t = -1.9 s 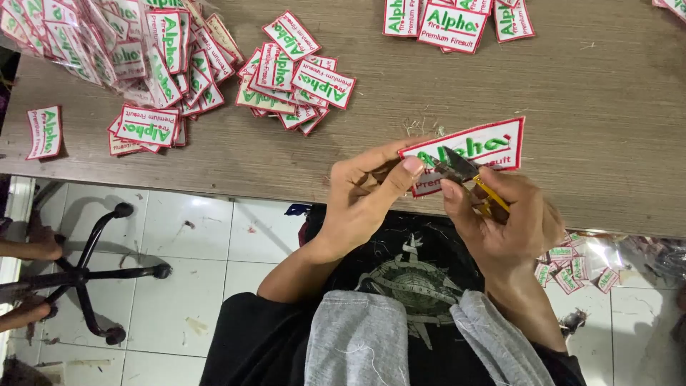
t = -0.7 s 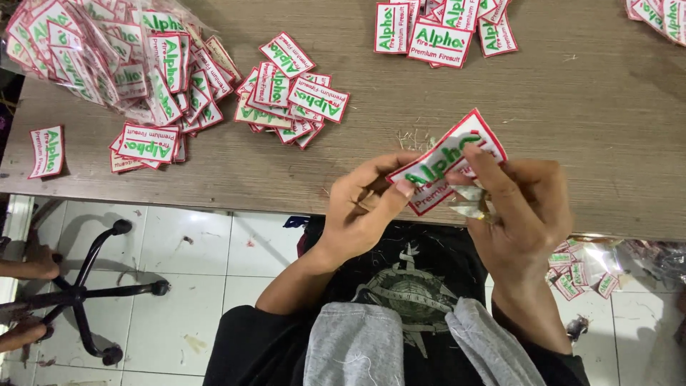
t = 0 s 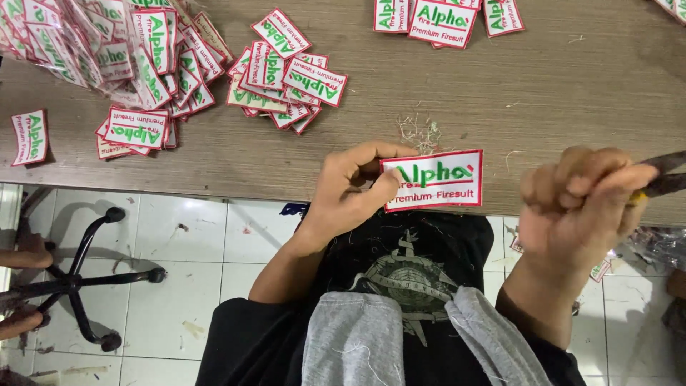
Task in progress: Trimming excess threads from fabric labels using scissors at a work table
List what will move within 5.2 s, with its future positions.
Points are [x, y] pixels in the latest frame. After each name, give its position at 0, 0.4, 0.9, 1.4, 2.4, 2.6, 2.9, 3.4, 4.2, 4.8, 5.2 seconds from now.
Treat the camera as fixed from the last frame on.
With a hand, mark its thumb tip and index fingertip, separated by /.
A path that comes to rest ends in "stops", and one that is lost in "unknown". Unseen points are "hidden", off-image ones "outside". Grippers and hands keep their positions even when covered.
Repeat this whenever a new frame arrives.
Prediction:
yellow-handled thread snips: [659, 179] [551, 164] [545, 173] [525, 177] [504, 171] [502, 170] [506, 169] [507, 171] [449, 175] [449, 177] [454, 185]
red-bordered Alpha fabric label: [432, 181] [454, 168] [451, 175] [435, 161] [429, 170] [430, 172] [431, 173] [433, 175] [438, 157] [440, 166] [445, 167]
left hand: [396, 172]/[414, 162] [406, 170]/[404, 157] [315, 91]/[324, 70] [313, 139]/[326, 149] [400, 171]/[404, 170] [400, 173]/[404, 175] [401, 175]/[403, 175] [408, 174]/[415, 168] [398, 165]/[410, 157] [405, 170]/[414, 163] [404, 177]/[416, 164]
right hand: [629, 176]/[577, 191] [505, 158]/[503, 161] [499, 157]/[501, 166] [486, 161]/[489, 164] [467, 159]/[475, 161] [466, 160]/[474, 160] [470, 159]/[478, 159] [473, 157]/[481, 153] [431, 174]/[461, 167] [440, 181]/[464, 179] [437, 187]/[462, 184]

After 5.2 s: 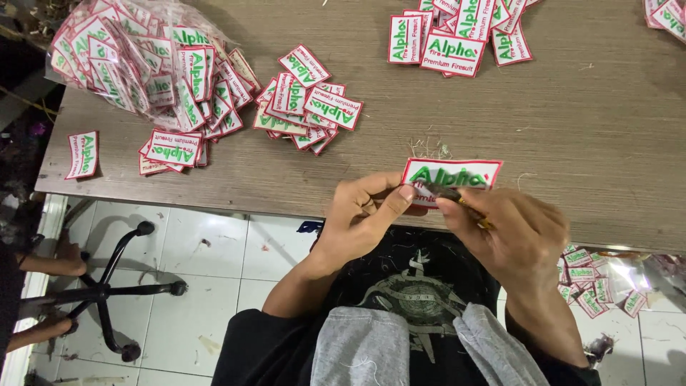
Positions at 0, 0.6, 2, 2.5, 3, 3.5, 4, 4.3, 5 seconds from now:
yellow-handled thread snips: [459, 200] [466, 201] [522, 204] [503, 210] [514, 200] [481, 210] [522, 193] [506, 205] [454, 203]
red-bordered Alpha fabric label: [450, 183] [449, 176] [462, 186] [447, 187] [445, 184] [449, 207] [457, 196] [449, 184] [443, 193]
left hand: [411, 192]/[423, 181] [409, 189]/[420, 180] [414, 181]/[418, 169] [388, 163]/[397, 168] [411, 185]/[409, 171] [416, 204]/[421, 194] [397, 201]/[421, 173] [415, 200]/[424, 189] [418, 207]/[429, 195]
right hand: [442, 202]/[466, 200] [446, 205]/[483, 199] [480, 189]/[515, 232] [471, 191]/[478, 216] [514, 212]/[526, 188] [457, 215]/[494, 201] [491, 186]/[493, 202] [509, 222]/[511, 199] [447, 210]/[468, 209]

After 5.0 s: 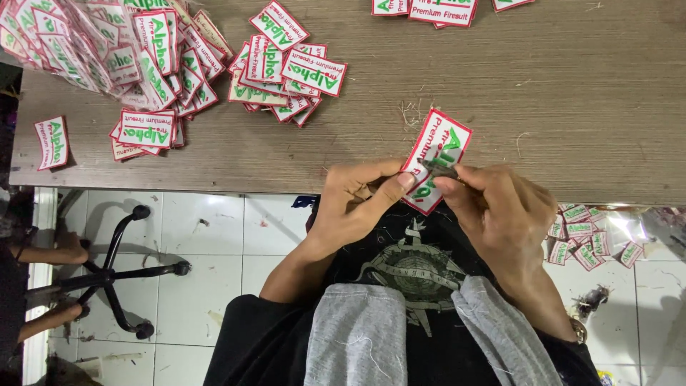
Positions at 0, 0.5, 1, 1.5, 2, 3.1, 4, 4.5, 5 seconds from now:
yellow-handled thread snips: [448, 172] [444, 178] [553, 145] [565, 136] [506, 164] [469, 177] [512, 181] [514, 167] [521, 157]
red-bordered Alpha fabric label: [435, 162] [432, 163] [477, 148] [491, 139] [437, 162] [431, 181] [454, 154] [437, 175] [447, 161]
left hand: [408, 179]/[420, 165] [408, 179]/[417, 172] [350, 142]/[353, 147] [399, 203]/[397, 221] [412, 156]/[413, 145] [421, 163]/[405, 98] [369, 133]/[438, 159] [429, 152]/[431, 129] [427, 219]/[432, 184]
right hand: [440, 180]/[463, 177] [436, 189]/[461, 180] [503, 137]/[520, 173] [519, 129]/[534, 177] [516, 172]/[508, 170] [460, 187]/[484, 184] [487, 177]/[473, 172] [456, 157]/[483, 157] [471, 145]/[506, 130]

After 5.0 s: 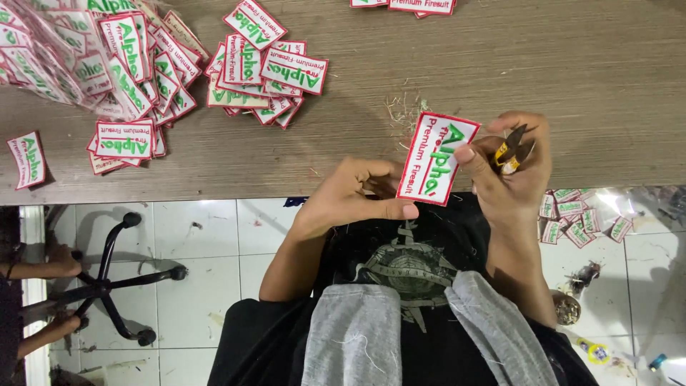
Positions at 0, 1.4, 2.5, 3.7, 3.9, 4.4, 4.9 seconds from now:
yellow-handled thread snips: [510, 151] [456, 167] [445, 170] [457, 167] [457, 170] [455, 167] [479, 164]
red-bordered Alpha fabric label: [436, 159] [373, 126] [370, 119] [376, 124] [383, 129] [386, 119] [409, 133]
left hand: [419, 222]/[422, 184] [399, 167]/[389, 154] [397, 158]/[386, 151] [410, 168]/[399, 143] [405, 178]/[394, 155] [409, 166]/[398, 145] [433, 185]/[431, 166]
right hand: [460, 141]/[495, 124] [437, 169]/[465, 159] [427, 179]/[461, 167] [442, 173]/[466, 166] [443, 176]/[464, 173] [440, 176]/[464, 170] [450, 181]/[467, 167]

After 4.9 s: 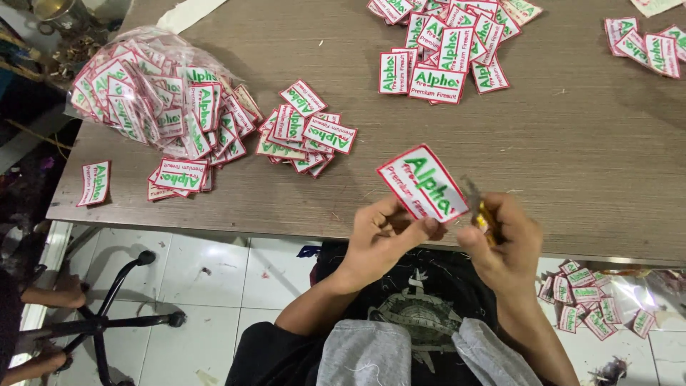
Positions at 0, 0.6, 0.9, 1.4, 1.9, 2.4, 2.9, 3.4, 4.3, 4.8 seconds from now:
yellow-handled thread snips: [479, 212] [482, 203] [499, 162] [599, 86] [540, 85] [487, 101] [483, 105] [449, 133] [479, 110] [496, 103]
red-bordered Alpha fabric label: [422, 187] [432, 182] [454, 154] [553, 86] [581, 51] stops
red-bordered Alpha fabric label: [303, 99] [303, 99] [303, 99] [303, 99] [303, 99] [303, 99] [328, 65] [422, 136] [440, 137] [446, 120]
left hand: [440, 223]/[439, 209] [435, 218]/[432, 214] [430, 229]/[430, 210] [437, 238]/[439, 220] [427, 189]/[408, 172] [377, 144]/[370, 129] [331, 86]/[321, 52] [426, 147]/[409, 153] [430, 164]/[424, 169] [416, 137]/[418, 145]
right hand: [455, 224]/[470, 216] [459, 197]/[461, 209] [483, 157]/[485, 177] [580, 95]/[580, 109] [522, 80]/[515, 90] [476, 95]/[480, 105] [468, 96]/[479, 111] [425, 133]/[431, 125] [455, 112]/[455, 117] [474, 100]/[477, 106]

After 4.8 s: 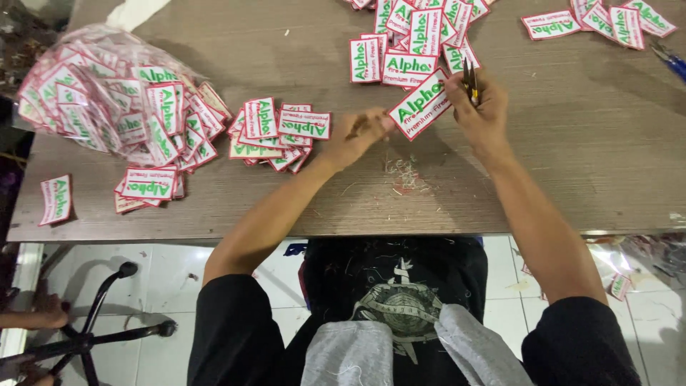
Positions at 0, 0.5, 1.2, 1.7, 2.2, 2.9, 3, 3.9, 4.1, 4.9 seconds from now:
yellow-handled thread snips: [471, 85] [425, 103] [419, 118] [420, 121] [423, 121] [425, 126] [422, 129] [426, 129] [439, 118] [432, 124]
red-bordered Alpha fabric label: [421, 105] [403, 127] [396, 125] [398, 128] [397, 135] [392, 149] [391, 151] [395, 141] [406, 131] [400, 131]
left hand: [392, 125]/[395, 134] [380, 114]/[386, 111] [389, 115]/[392, 112] [391, 120]/[395, 116] [387, 122]/[391, 121] [381, 128]/[381, 140] [381, 130]/[382, 141] [396, 137]/[399, 125] [398, 139]/[396, 144] [384, 115]/[391, 103]
right hand: [449, 82]/[452, 89] [416, 112]/[432, 96] [405, 119]/[420, 115] [406, 118]/[420, 116] [405, 124]/[426, 114] [404, 133]/[426, 120] [400, 139]/[423, 125] [406, 132]/[411, 139] [418, 115]/[424, 124] [411, 124]/[414, 131]

